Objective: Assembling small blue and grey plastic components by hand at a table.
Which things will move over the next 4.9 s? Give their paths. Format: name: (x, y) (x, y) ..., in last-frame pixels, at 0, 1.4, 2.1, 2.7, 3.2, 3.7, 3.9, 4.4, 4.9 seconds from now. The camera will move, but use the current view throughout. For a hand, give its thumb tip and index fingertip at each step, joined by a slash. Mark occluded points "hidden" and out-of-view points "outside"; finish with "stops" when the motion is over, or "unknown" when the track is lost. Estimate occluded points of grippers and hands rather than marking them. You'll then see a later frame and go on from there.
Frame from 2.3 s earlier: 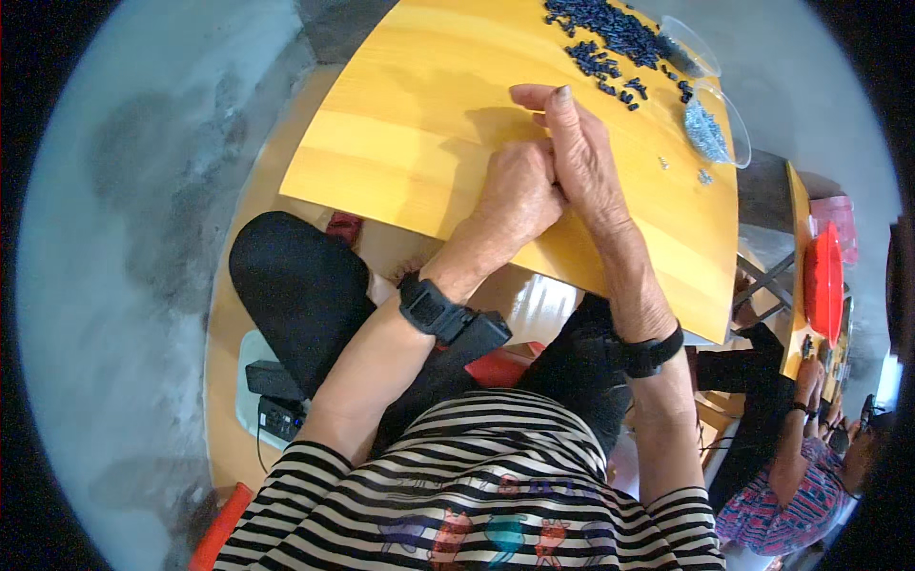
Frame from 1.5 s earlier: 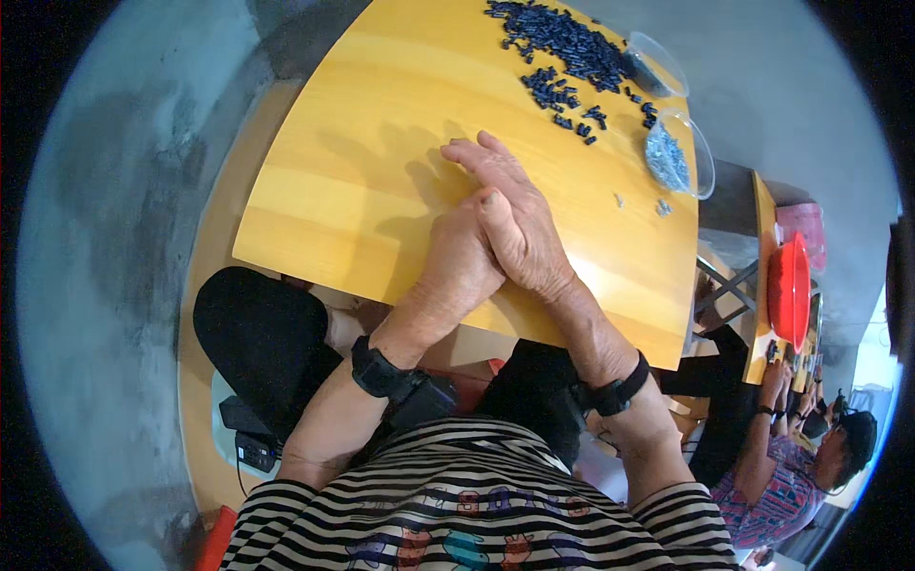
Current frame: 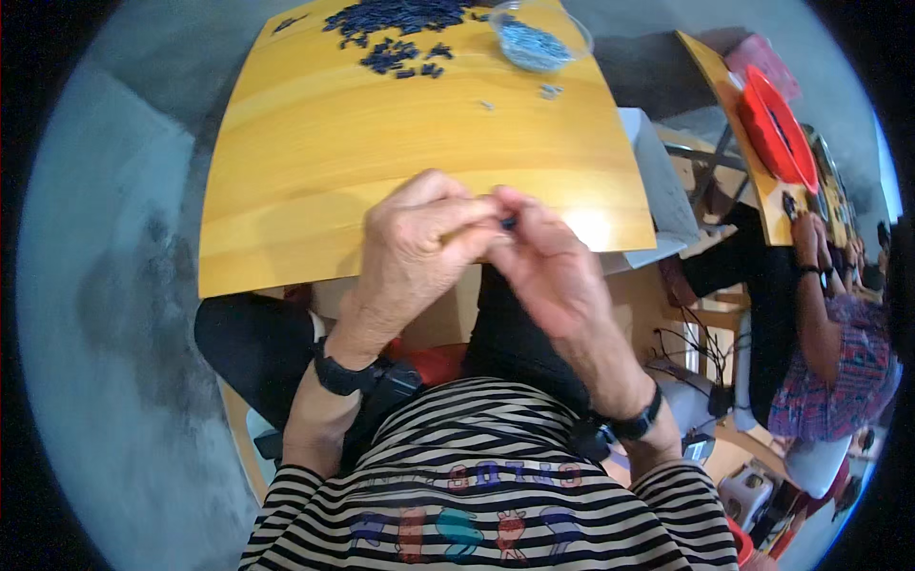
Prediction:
left hand: (485, 232)/(487, 210) (419, 185)/(416, 181) stops
right hand: (541, 203)/(512, 188) (459, 48)/(445, 43) (481, 75)/(481, 69) (491, 90)/(492, 78) (514, 116)/(517, 104) (521, 117)/(521, 109) (522, 118)/(520, 109) (491, 101)/(497, 97) (466, 92)/(469, 86)

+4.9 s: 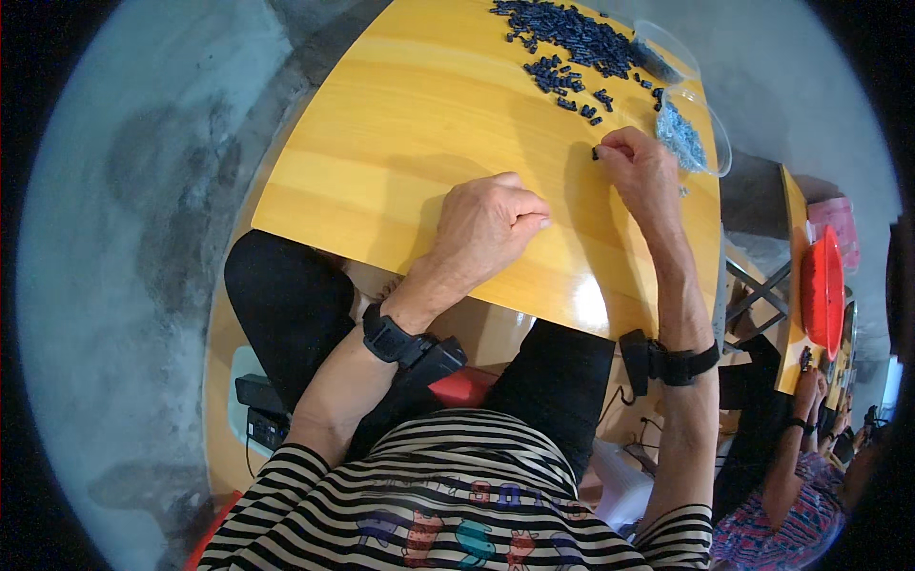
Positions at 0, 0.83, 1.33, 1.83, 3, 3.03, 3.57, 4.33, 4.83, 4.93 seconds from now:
dark blue plastic piece: hidden hidden (556, 185) (550, 221) (555, 240) (556, 240) (548, 251) stops
left hand: (542, 218)/(539, 213) (549, 220)/(543, 218) (547, 188)/(553, 200) (532, 215)/(549, 208) (546, 257)/(557, 237) (547, 258)/(558, 238) (535, 252)/(541, 238) stops
right hand: (608, 149)/(611, 144) (603, 122)/(609, 116) (561, 199)/(561, 184) (549, 236)/(556, 205) (569, 254)/(566, 246) (570, 254)/(569, 245) (553, 258)/(556, 248) (596, 257)/(567, 240) (588, 261)/(565, 233) (588, 258)/(564, 237)

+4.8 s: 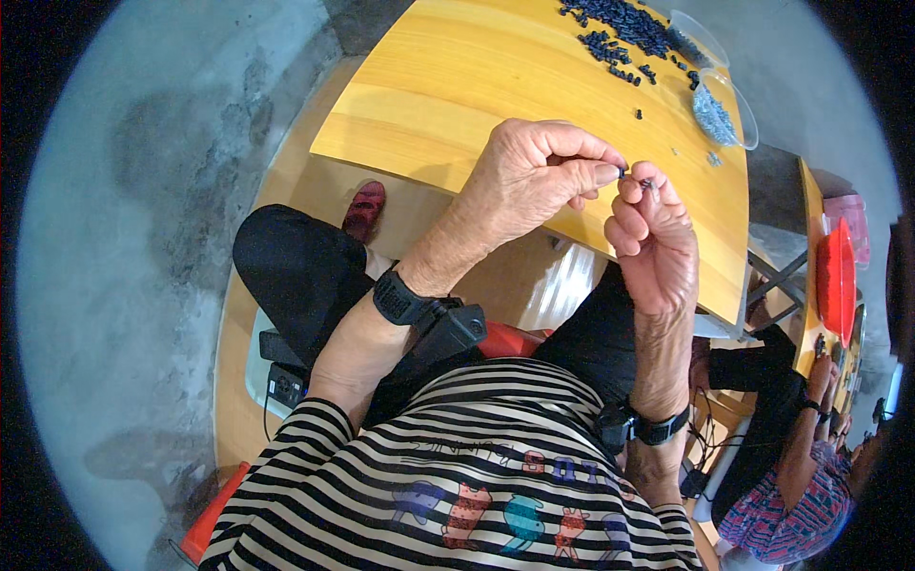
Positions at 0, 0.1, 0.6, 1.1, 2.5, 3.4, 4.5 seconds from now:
right hand: (657, 189)/(636, 166) (658, 186)/(636, 168) (650, 185)/(637, 165) (633, 169)/(623, 160) (661, 184)/(642, 173) (633, 182)/(625, 140) (637, 163)/(616, 144)

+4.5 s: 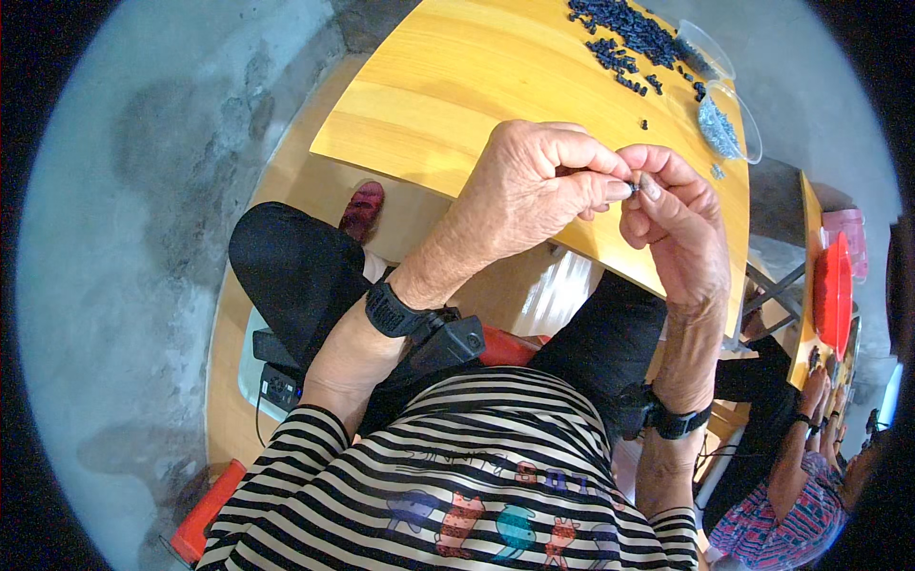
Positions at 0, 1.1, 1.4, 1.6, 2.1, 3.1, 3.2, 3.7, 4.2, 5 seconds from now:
dark blue plastic piece: (632, 188) (633, 186) (628, 190) (629, 193) (627, 205) (609, 168) (609, 167) (599, 149) (608, 163) (621, 170)
dark blue plastic piece: (643, 124) (643, 124) (643, 124) (643, 124) (643, 124) hidden hidden hidden (640, 178) (630, 168)
tiny pale blue-grey plastic insert: (636, 187) (634, 183) (629, 186) (631, 189) (624, 180) (611, 165) (610, 164) (600, 146) (610, 160) hidden
left hand: (621, 188)/(623, 181) (620, 188)/(627, 179) (616, 188)/(624, 182) (624, 194)/(631, 186) (619, 206)/(627, 201) (602, 166)/(604, 166) (602, 167)/(604, 166) (593, 149)/(598, 150) (601, 162)/(604, 162) (612, 174)/(610, 179)
right hand: (645, 177)/(624, 156) (646, 188)/(621, 162) (638, 188)/(620, 161) (639, 192)/(624, 162) (636, 203)/(621, 183) (645, 117)/(652, 112) (642, 118)/(649, 114) (653, 114)/(645, 117) (648, 162)/(632, 152) (635, 139)/(625, 120)

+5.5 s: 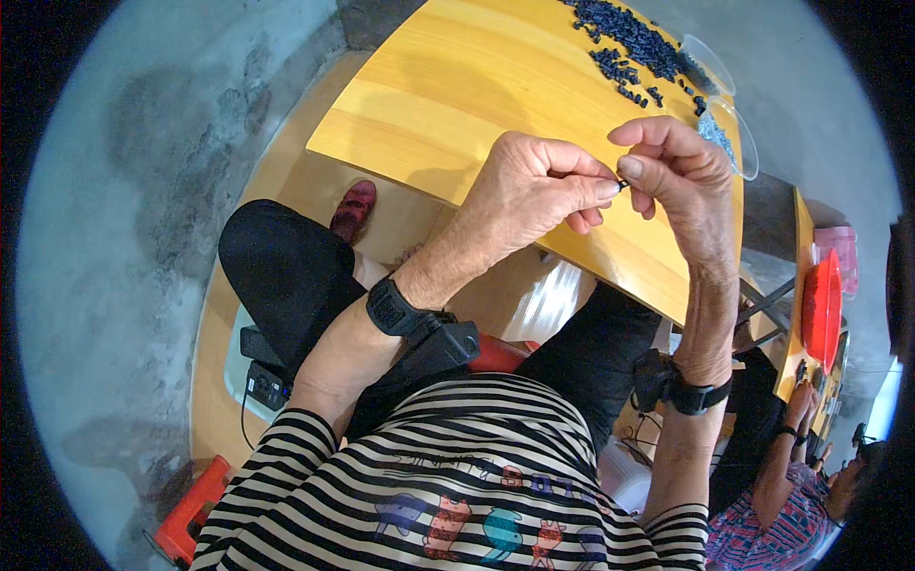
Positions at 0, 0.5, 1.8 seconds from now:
left hand: (611, 187)/(609, 193) (607, 179)/(610, 184) (610, 175)/(616, 171)

